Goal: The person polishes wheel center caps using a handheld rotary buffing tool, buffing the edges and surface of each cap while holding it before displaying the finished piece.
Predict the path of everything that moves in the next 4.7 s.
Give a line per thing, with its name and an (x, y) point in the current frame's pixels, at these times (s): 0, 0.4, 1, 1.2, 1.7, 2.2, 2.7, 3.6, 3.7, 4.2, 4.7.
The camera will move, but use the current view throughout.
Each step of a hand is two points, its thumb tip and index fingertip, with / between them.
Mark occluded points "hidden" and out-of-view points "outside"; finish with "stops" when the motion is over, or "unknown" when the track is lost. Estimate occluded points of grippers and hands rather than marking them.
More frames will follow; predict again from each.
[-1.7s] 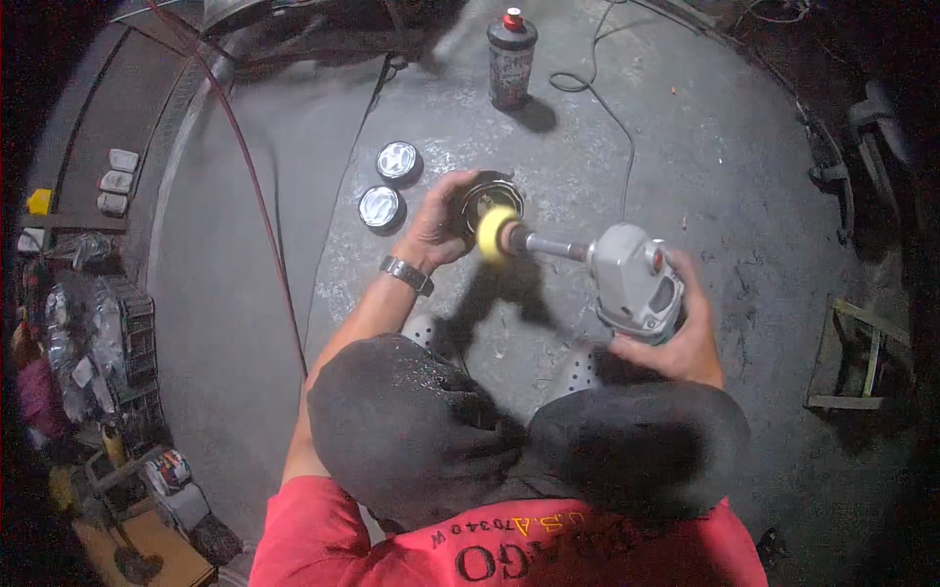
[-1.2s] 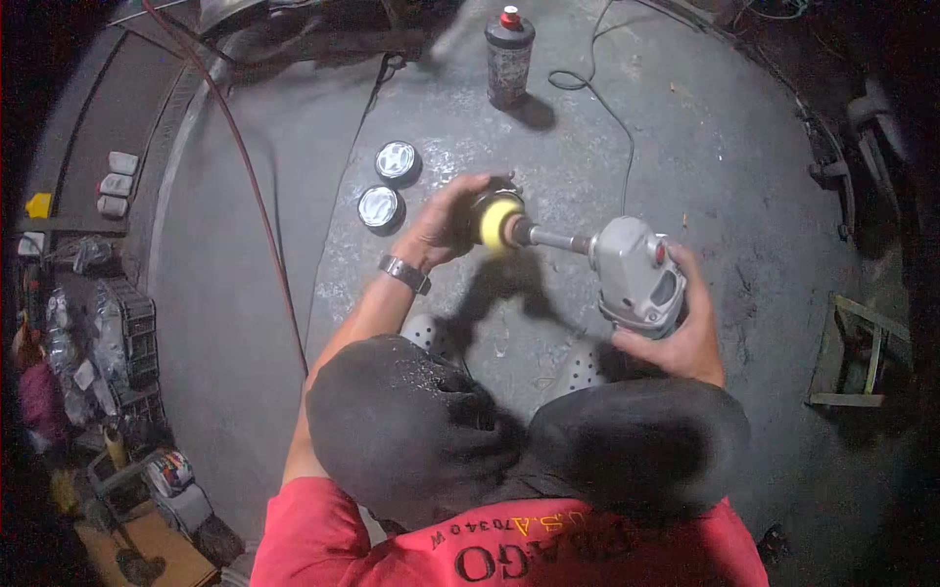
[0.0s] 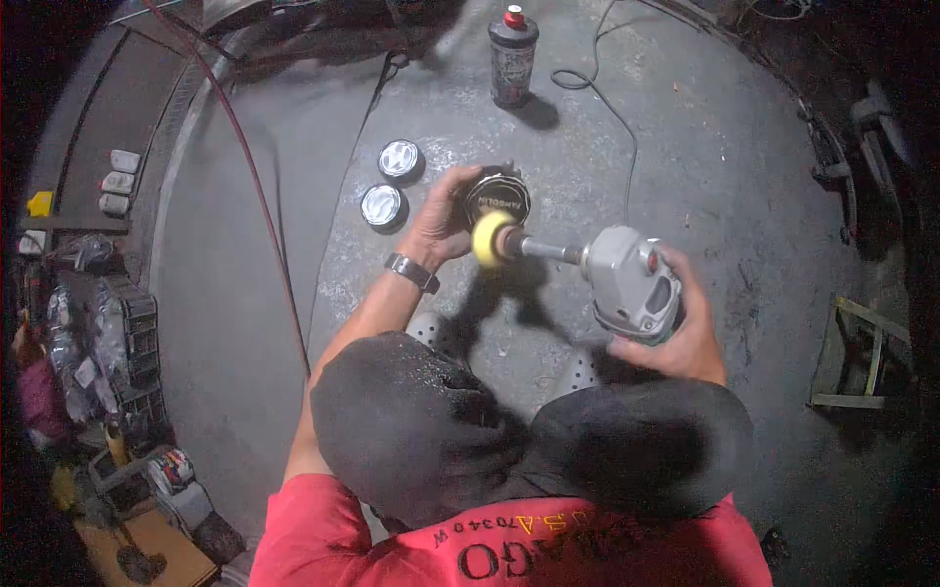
rotary polisher with yellow pad: (623, 270) (624, 270) (625, 270) (636, 258) (619, 274) (685, 236) (628, 272) stops
dark wheel center cap with lettering: (496, 200) (495, 198) (498, 203) (490, 206) (498, 199) (469, 194) (484, 191) (500, 202) stops
left hand: (478, 166)/(509, 170) (475, 161)/(503, 165) (492, 170)/(513, 182) (487, 170)/(508, 180) (477, 162)/(506, 167) (441, 162)/(489, 162) (458, 152)/(491, 155) (495, 168)/(518, 179) (495, 170)/(518, 180) (476, 161)/(509, 166) (476, 170)/(510, 175)
right hand: (614, 346)/(653, 245) (614, 348)/(652, 248) (617, 345)/(655, 246) (620, 338)/(661, 244) (614, 348)/(648, 248) (652, 285)/(702, 232) (618, 349)/(651, 249) (614, 350)/(652, 249) (618, 345)/(657, 245) (617, 346)/(657, 248) (615, 348)/(651, 250)

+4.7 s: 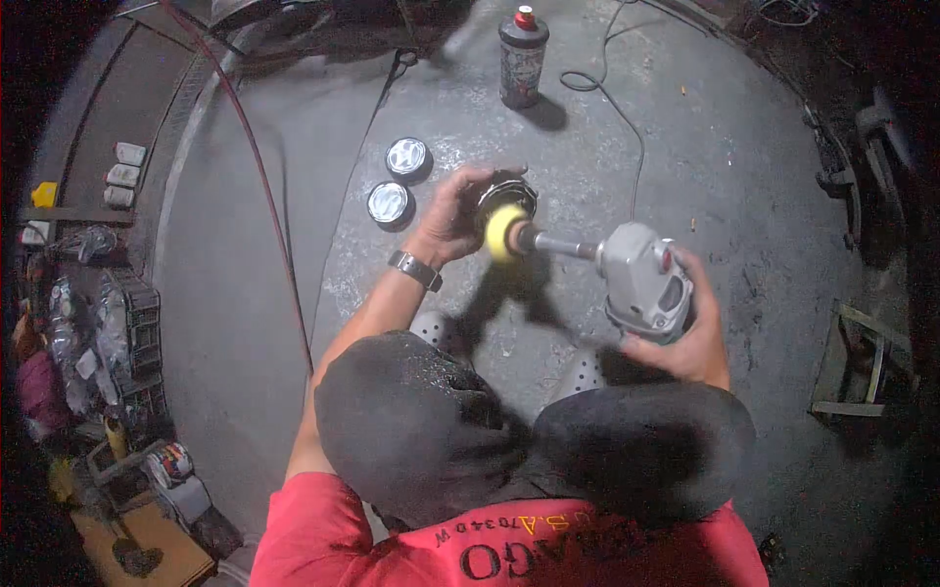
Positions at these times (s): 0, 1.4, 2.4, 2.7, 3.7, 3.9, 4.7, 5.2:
rotary polisher with yellow pad: (637, 267) (638, 267) (639, 269) (700, 241) (687, 246) (694, 244) (716, 249) (717, 253)
dark wheel center cap with lettering: (505, 198) (506, 200) (502, 200) (479, 193) (481, 181) (479, 183) (532, 203) (550, 218)
left hand: (486, 168)/(520, 174) (488, 164)/(517, 170) (486, 164)/(517, 171) (452, 153)/(506, 164) (444, 146)/(481, 148) (444, 148)/(484, 151) (533, 185)/(540, 190) (542, 206)/(530, 194)
right hand: (623, 348)/(659, 252) (625, 344)/(665, 248) (626, 348)/(665, 249) (669, 288)/(716, 235) (657, 299)/(708, 235) (666, 290)/(713, 239) (693, 277)/(734, 249) (698, 280)/(736, 255)

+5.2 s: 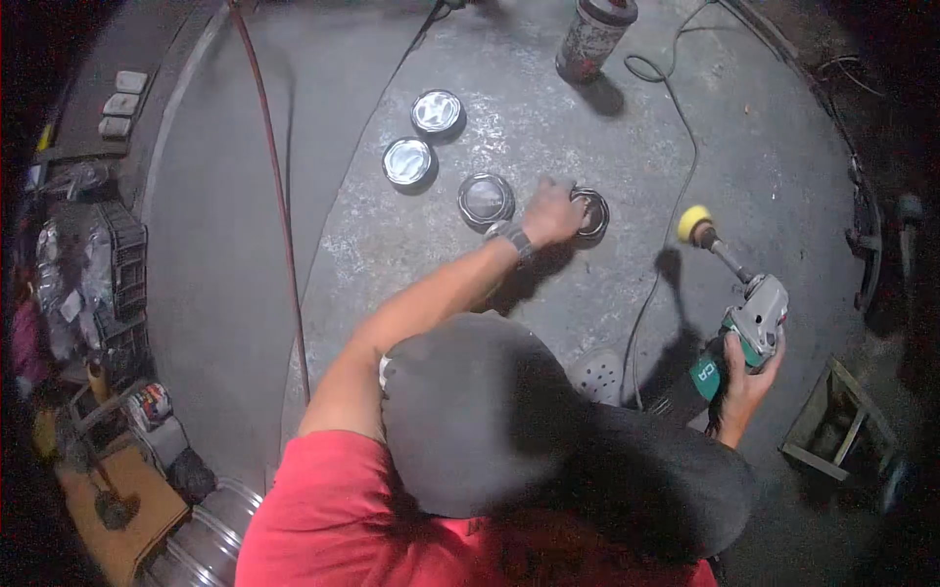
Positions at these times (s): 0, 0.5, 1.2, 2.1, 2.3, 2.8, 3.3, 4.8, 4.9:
rotary polisher with yellow pad: (756, 314) (758, 319) (760, 321) (763, 323) (761, 323) (759, 324) (693, 353) (686, 353) (693, 349)
dark wheel center cap with lettering: (486, 200) (486, 200) (485, 204) (556, 169) (539, 156) (509, 160) (550, 198) (562, 217) (560, 210)
left hand: (582, 199)/(571, 182) (450, 193)/(446, 187) (485, 226)/(469, 179) (573, 246)/(528, 113) (509, 170)/(541, 139) (464, 106)/(531, 106) (542, 145)/(575, 158) (572, 173)/(590, 195) (567, 174)/(583, 195)
right hand: (732, 338)/(772, 319) (733, 341)/(771, 321) (730, 344)/(772, 322) (730, 350)/(776, 325) (730, 350)/(775, 326) (724, 365)/(774, 319) (661, 427)/(723, 324) stops

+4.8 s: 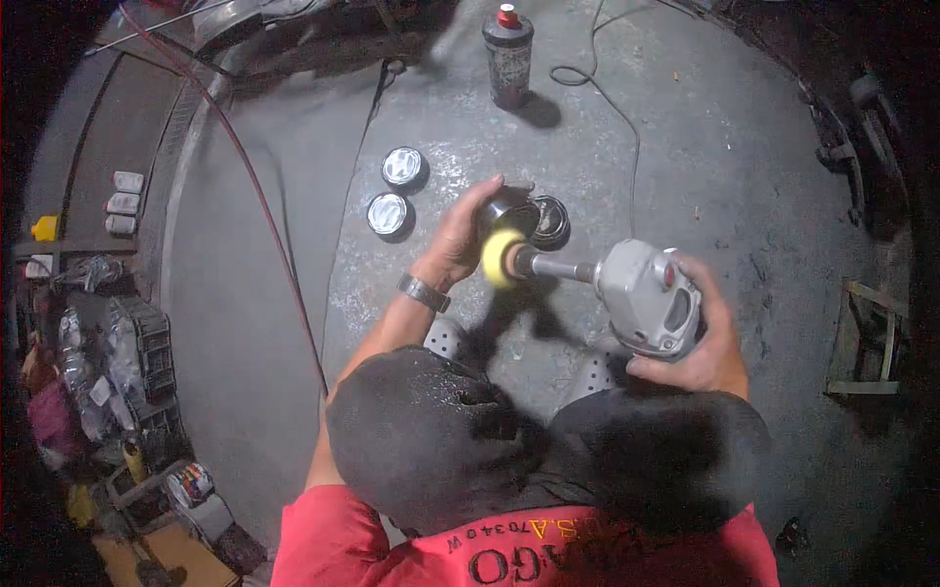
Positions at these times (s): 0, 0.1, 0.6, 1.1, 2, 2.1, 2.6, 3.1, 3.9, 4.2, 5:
rotary polisher with yellow pad: (642, 288) (647, 281) (647, 280) (645, 280) (649, 279) (640, 287) (659, 269) (648, 281) (661, 271) (663, 275) (644, 290)
left hand: (498, 175)/(525, 190) (496, 177)/(520, 192) (491, 174)/(522, 185) (494, 179)/(522, 188) (481, 175)/(517, 177) (485, 176)/(517, 177) (479, 180)/(515, 178) (491, 183)/(519, 184) (475, 172)/(514, 180) (471, 176)/(514, 178) (473, 181)/(519, 181)
right hand: (634, 367)/(668, 257) (635, 363)/(672, 256) (635, 362)/(671, 252) (634, 364)/(670, 254) (635, 362)/(675, 253) (632, 367)/(668, 256) (642, 357)/(679, 251) (636, 365)/(672, 252) (644, 354)/(686, 250) (646, 359)/(684, 251) (634, 372)/(672, 259)

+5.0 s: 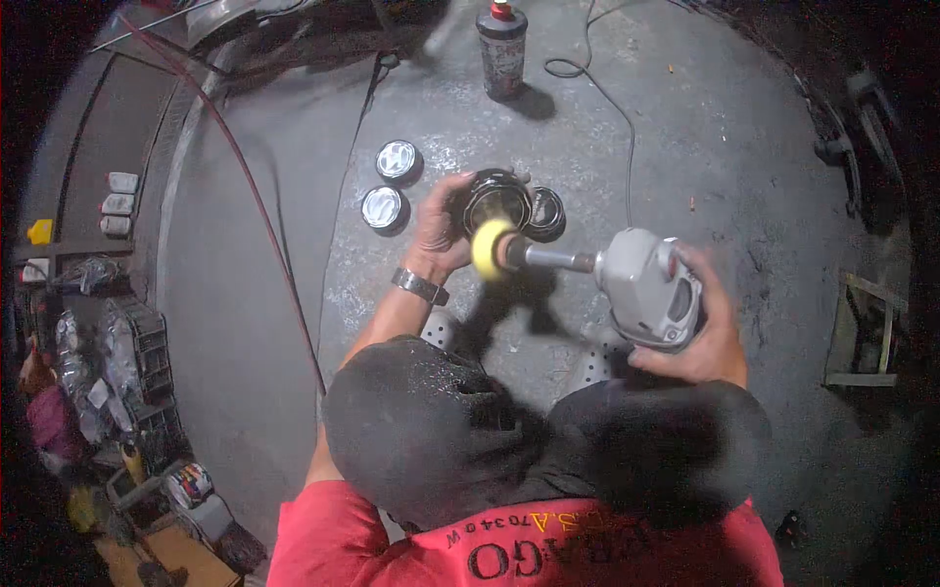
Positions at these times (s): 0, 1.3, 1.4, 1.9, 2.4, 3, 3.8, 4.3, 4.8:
rotary polisher with yellow pad: (642, 277) (639, 278) (651, 269) (645, 277) (656, 267) (657, 264) (652, 269) (679, 248) (683, 243)
dark wheel center cap with lettering: (496, 205) (505, 208) (505, 204) (505, 205) (507, 200) (499, 200) (493, 203) (477, 225) (451, 240)
left hand: (468, 171)/(514, 171) (495, 174)/(518, 181) (493, 173)/(516, 180) (487, 174)/(514, 174) (487, 176)/(512, 171) (472, 164)/(511, 168) (465, 162)/(510, 168) (459, 195)/(480, 202) (428, 217)/(443, 225)
right hand: (633, 361)/(670, 247) (633, 361)/(663, 247) (635, 355)/(669, 242) (638, 359)/(675, 243) (641, 354)/(677, 244) (643, 350)/(679, 237) (641, 353)/(676, 241) (654, 321)/(702, 225) (657, 304)/(705, 228)

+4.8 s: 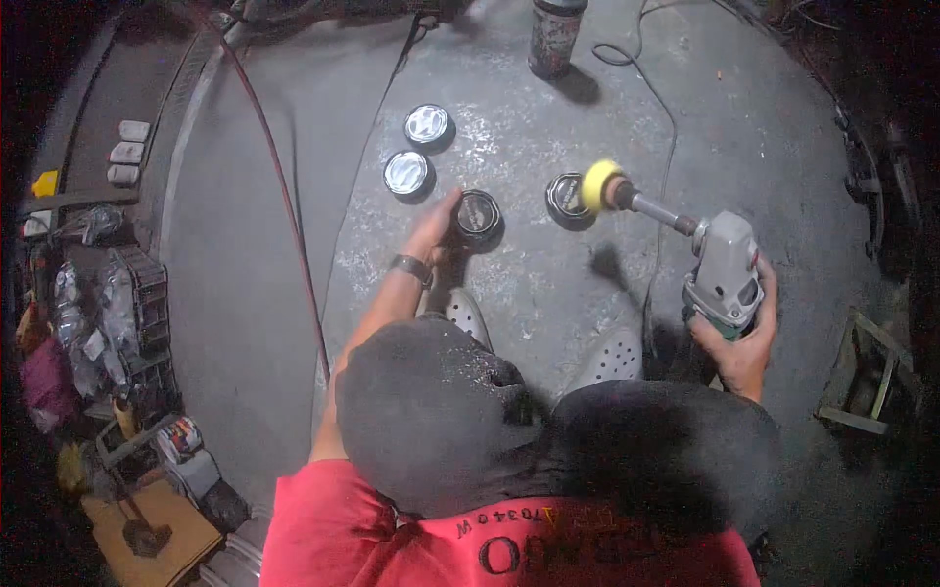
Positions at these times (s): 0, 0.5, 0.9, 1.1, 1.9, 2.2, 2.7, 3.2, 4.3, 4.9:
rotary polisher with yellow pad: (726, 264) (718, 256) (727, 263) (732, 263) (739, 262) (752, 265) (696, 295) (691, 287) (712, 283) (710, 284)
silver-faced wheel center cap: (429, 126) (429, 126) (431, 121) (440, 109) (357, 39) (397, 52) (569, 185) (559, 185) stops
left hand: (456, 189)/(470, 199) (406, 134)/(386, 124) (448, 145)/(416, 105) (464, 129)/(425, 99) (314, 43)/(363, 16) (334, 23)/(417, 13) (548, 127)/(579, 149) (544, 137)/(564, 158) (540, 143)/(569, 160) (543, 142)/(573, 158)
right hand: (692, 322)/(748, 253) (689, 308)/(739, 246) (696, 314)/(751, 257) (701, 314)/(751, 257) (710, 305)/(758, 253) (722, 318)/(779, 262) (677, 379)/(719, 270) (673, 365)/(724, 258) (681, 363)/(738, 265) (681, 366)/(734, 263)

